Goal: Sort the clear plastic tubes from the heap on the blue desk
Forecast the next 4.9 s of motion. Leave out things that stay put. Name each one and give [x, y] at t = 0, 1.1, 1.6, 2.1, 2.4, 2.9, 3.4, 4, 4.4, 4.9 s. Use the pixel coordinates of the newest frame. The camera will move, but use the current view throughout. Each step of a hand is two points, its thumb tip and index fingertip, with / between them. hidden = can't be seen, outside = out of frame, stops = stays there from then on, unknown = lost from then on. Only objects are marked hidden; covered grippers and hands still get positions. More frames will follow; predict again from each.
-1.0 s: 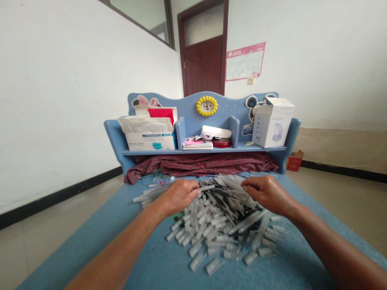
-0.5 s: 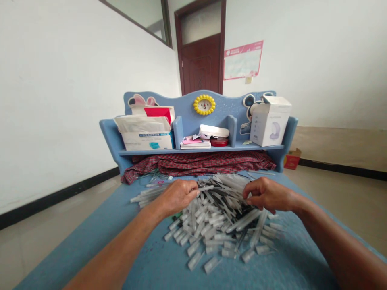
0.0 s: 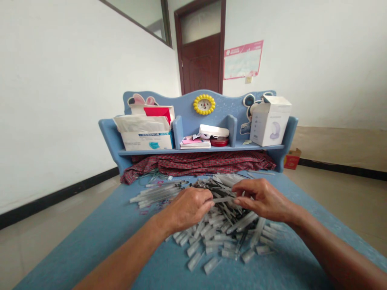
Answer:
clear plastic pen tube: [221, 200] [232, 213] outside [241, 201] [229, 180] hidden hidden hidden hidden hidden
left hand: [212, 203]/[210, 207] [220, 220]/[216, 223] outside [213, 236]/[206, 242] [216, 213]/[212, 210] [180, 192]/[177, 196] [170, 201]/[170, 196] [164, 204]/[166, 201] [171, 207]/[172, 208] [193, 197]/[194, 198]
right hand: [236, 202]/[235, 200] [249, 216]/[256, 224] unknown

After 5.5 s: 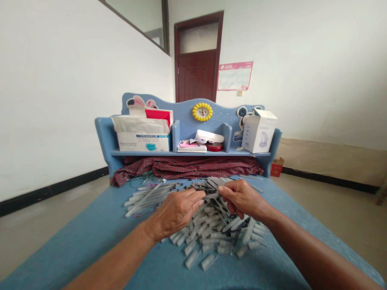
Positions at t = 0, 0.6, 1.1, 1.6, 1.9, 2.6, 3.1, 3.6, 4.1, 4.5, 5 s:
clear plastic pen tube: [210, 196] [209, 198] [210, 200] [210, 200] [209, 200] [210, 200] [209, 206] [207, 202] [206, 206] [208, 207] [195, 193]
left hand: [201, 203]/[205, 201] [202, 205]/[205, 206] [202, 206]/[203, 211] [202, 206]/[205, 208] [202, 205]/[204, 209] [202, 207]/[205, 209] [201, 210]/[199, 223] [199, 208]/[201, 216] [200, 211]/[199, 220] [201, 213]/[201, 219] [190, 199]/[190, 203]
right hand: [216, 190]/[226, 204] [217, 196]/[227, 207] [219, 197]/[226, 208] [217, 197]/[224, 204] [217, 196]/[224, 204] [217, 197]/[221, 204] [221, 204]/[223, 205] [220, 194]/[217, 191] [216, 200]/[218, 208] [221, 201]/[229, 208] [232, 183]/[238, 194]

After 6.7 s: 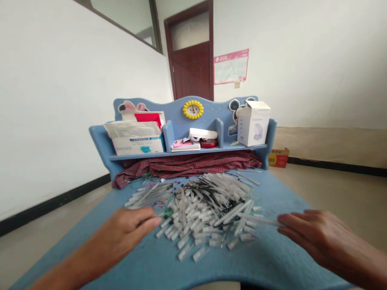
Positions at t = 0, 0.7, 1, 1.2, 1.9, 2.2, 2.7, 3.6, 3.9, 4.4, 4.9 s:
clear plastic pen tube: hidden hidden hidden hidden [208, 196] [208, 200] [205, 201] [206, 203] [206, 205] stops
left hand: [160, 222]/[150, 238] [168, 194]/[165, 199] [150, 205]/[152, 205] [152, 199]/[151, 197] [198, 206]/[197, 207] [200, 211]/[198, 213] [195, 212]/[194, 215] [196, 212]/[195, 215] [196, 213]/[197, 216] [198, 215]/[198, 221] [198, 216]/[196, 225]

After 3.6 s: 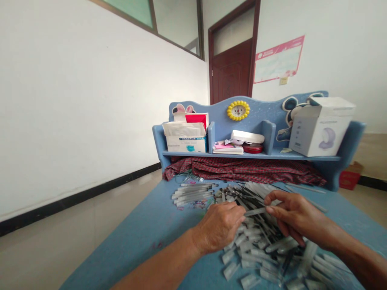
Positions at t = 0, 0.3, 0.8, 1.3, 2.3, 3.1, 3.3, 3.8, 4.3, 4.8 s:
clear plastic pen tube: [255, 212] [255, 214] [257, 217] [258, 217] [238, 195] [253, 221] [254, 212] [289, 276] [322, 236] [257, 187]
left hand: [243, 219]/[241, 222] [244, 220]/[243, 224] [247, 223]/[245, 230] [246, 224]/[244, 235] [229, 202]/[229, 211] [246, 227]/[246, 232] [240, 212]/[240, 219] [269, 283]/[250, 286] [206, 246]/[207, 245] [238, 211]/[236, 208]
right hand: [263, 206]/[268, 215] [265, 207]/[273, 219] [267, 214]/[276, 223] [272, 213]/[274, 209] [276, 198]/[275, 197] [264, 225]/[270, 232] [272, 214]/[276, 223] outside [335, 244]/[349, 262] [263, 188]/[271, 190]

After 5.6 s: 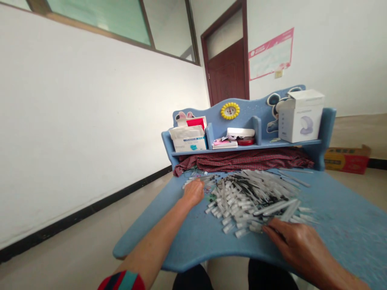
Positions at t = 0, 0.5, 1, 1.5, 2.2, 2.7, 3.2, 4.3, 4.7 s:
clear plastic pen tube: hidden hidden hidden [233, 190] [227, 176] [222, 165] [222, 166] [222, 171] [222, 171]
left hand: [202, 190]/[203, 190] [202, 192]/[202, 193] [219, 194]/[220, 195] [224, 195]/[228, 197] [219, 178]/[218, 172] [222, 162]/[224, 163] [220, 162]/[223, 164] [222, 168]/[223, 168] [223, 169]/[223, 169]
right hand: [265, 228]/[271, 238] [267, 228]/[270, 237] [266, 214]/[267, 219] [243, 184]/[252, 197] [245, 172]/[253, 184] [242, 171]/[248, 181] [237, 177]/[242, 181] [239, 183]/[244, 185] [239, 183]/[244, 190]

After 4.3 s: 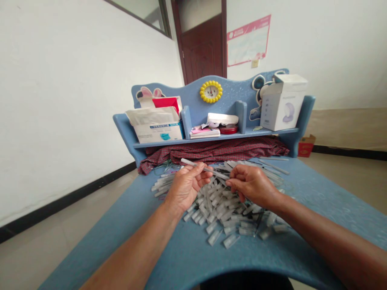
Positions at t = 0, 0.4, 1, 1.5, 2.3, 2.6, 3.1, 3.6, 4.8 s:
clear plastic pen tube: [204, 168] [204, 168] [205, 170] [205, 169] [176, 158] [182, 162] [208, 174] [206, 174] [205, 171]
left hand: [205, 165]/[206, 165] [205, 166]/[206, 166] [205, 166]/[206, 167] [203, 166]/[205, 167] [174, 154]/[176, 156] [183, 157]/[185, 161] [215, 171]/[218, 175] [213, 171]/[211, 176] [209, 165]/[210, 171]
right hand: [226, 182]/[232, 184] [226, 182]/[232, 191] [224, 184]/[229, 185] [226, 184]/[231, 190] [238, 181]/[239, 189] [239, 181]/[238, 188] [230, 188]/[233, 199] [231, 185]/[230, 189] [221, 192]/[224, 199]

